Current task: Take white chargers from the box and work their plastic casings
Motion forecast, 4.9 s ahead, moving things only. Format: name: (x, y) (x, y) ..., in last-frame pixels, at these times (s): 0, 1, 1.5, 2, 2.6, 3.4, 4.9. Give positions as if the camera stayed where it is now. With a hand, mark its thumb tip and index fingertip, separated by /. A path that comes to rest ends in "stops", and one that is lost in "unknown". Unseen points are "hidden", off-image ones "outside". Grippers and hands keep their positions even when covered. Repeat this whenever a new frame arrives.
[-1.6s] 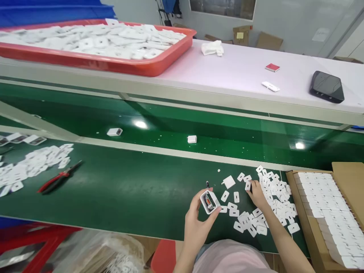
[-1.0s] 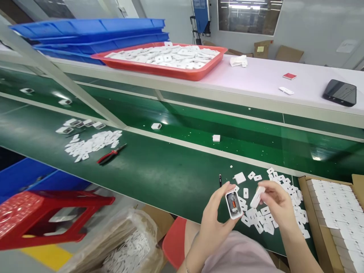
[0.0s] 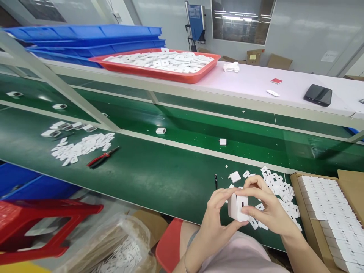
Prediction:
white charger body: (234, 207) (218, 214) (227, 222) (237, 222) (241, 223) (256, 198) (321, 226)
white slotted charger cap: (243, 208) (224, 212) (231, 223) (242, 224) (249, 225) (261, 201) hidden
left hand: (243, 217)/(232, 196) (228, 223)/(224, 227) (232, 232)/(234, 243) (237, 225)/(247, 241) (245, 229)/(256, 241) (254, 202)/(263, 214) unknown

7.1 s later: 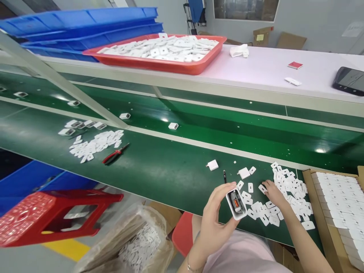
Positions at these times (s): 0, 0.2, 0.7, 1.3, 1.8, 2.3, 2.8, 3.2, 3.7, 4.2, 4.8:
white charger body: (236, 203) (235, 212) (237, 211) (249, 206) (252, 204) (254, 212) (255, 218) (255, 217) (254, 208) (256, 198) (273, 202)
white slotted charger cap: (263, 188) (262, 188) (262, 190) (272, 199) (254, 201) (260, 210) (262, 217) (259, 216) (256, 212) (258, 213) (280, 225)
left hand: (238, 209)/(235, 188) (236, 217)/(234, 196) (239, 216)/(235, 196) (245, 208)/(247, 198) (248, 210)/(256, 204) (251, 214)/(257, 206) (252, 219)/(259, 225) (252, 219)/(257, 230) (255, 212)/(255, 211) (258, 213)/(250, 189) (273, 227)/(273, 210)
right hand: (263, 190)/(261, 184) (260, 189)/(261, 185) (259, 190)/(252, 184) (267, 201)/(263, 175) (247, 214)/(242, 184) (257, 219)/(244, 192) (260, 224)/(247, 194) (259, 227)/(246, 196) (259, 211)/(247, 193) (263, 213)/(257, 182) (294, 230)/(268, 214)

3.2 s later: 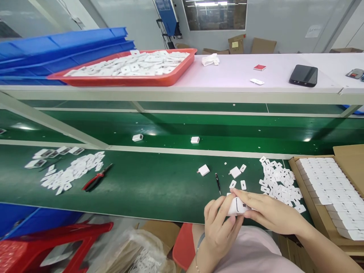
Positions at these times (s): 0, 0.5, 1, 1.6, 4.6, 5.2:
white charger body: (235, 206) (235, 198) (236, 190) (249, 190) hidden hidden
white slotted charger cap: (242, 206) (238, 202) (237, 202) (251, 206) hidden hidden
white charger body: (195, 140) (195, 140) (195, 140) (195, 140) (228, 195) (240, 196)
left hand: (235, 210)/(239, 218) (238, 203)/(236, 201) (236, 201)/(228, 181) (245, 209)/(244, 194) (229, 192)/(223, 188) (247, 201)/(236, 187)
right hand: (242, 215)/(229, 190) (238, 200)/(229, 187) (241, 201)/(235, 175) (261, 207)/(242, 199) (288, 197)/(291, 195) (272, 195)/(269, 184)

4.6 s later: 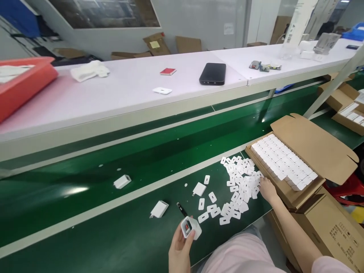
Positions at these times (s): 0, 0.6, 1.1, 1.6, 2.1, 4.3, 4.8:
white charger body: (191, 227) (174, 255) (155, 272) (169, 264) (171, 249) hidden hidden
white slotted charger cap: hidden (223, 206) (170, 270) (180, 257) (184, 257) hidden hidden
white charger body: (122, 181) (122, 181) (122, 181) (122, 181) (122, 181) hidden (175, 229)
left hand: (192, 223)/(186, 219) (197, 239)/(170, 239) (183, 250)/outside (187, 246)/(178, 263) (175, 270)/(165, 230) unknown
right hand: (255, 182)/(257, 179) (223, 212)/(219, 200) (178, 263)/(145, 271) (181, 261)/(172, 235) (190, 255)/(172, 237) (281, 170)/(278, 169) unknown

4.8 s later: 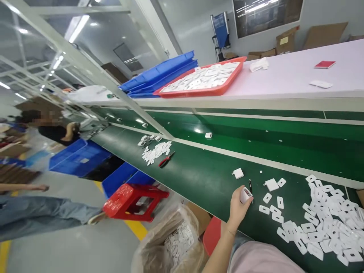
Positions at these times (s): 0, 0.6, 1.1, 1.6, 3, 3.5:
white charger body: (246, 196) (240, 204) (251, 230) (255, 241) (288, 235) (298, 240)
white slotted charger cap: hidden hidden (276, 215) (283, 206) (288, 239) (294, 240)
left hand: (250, 198)/(245, 187) (243, 205)/(235, 193) (258, 236)/(248, 211) (268, 248)/(255, 216) (280, 241)/(269, 204) (284, 236)/(273, 202)

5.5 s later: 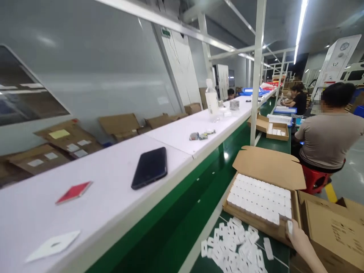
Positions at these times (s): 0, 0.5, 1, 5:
white charger body: (290, 227) (280, 218) hidden hidden
right hand: (286, 230)/(286, 220) (279, 224)/(282, 210) outside unknown

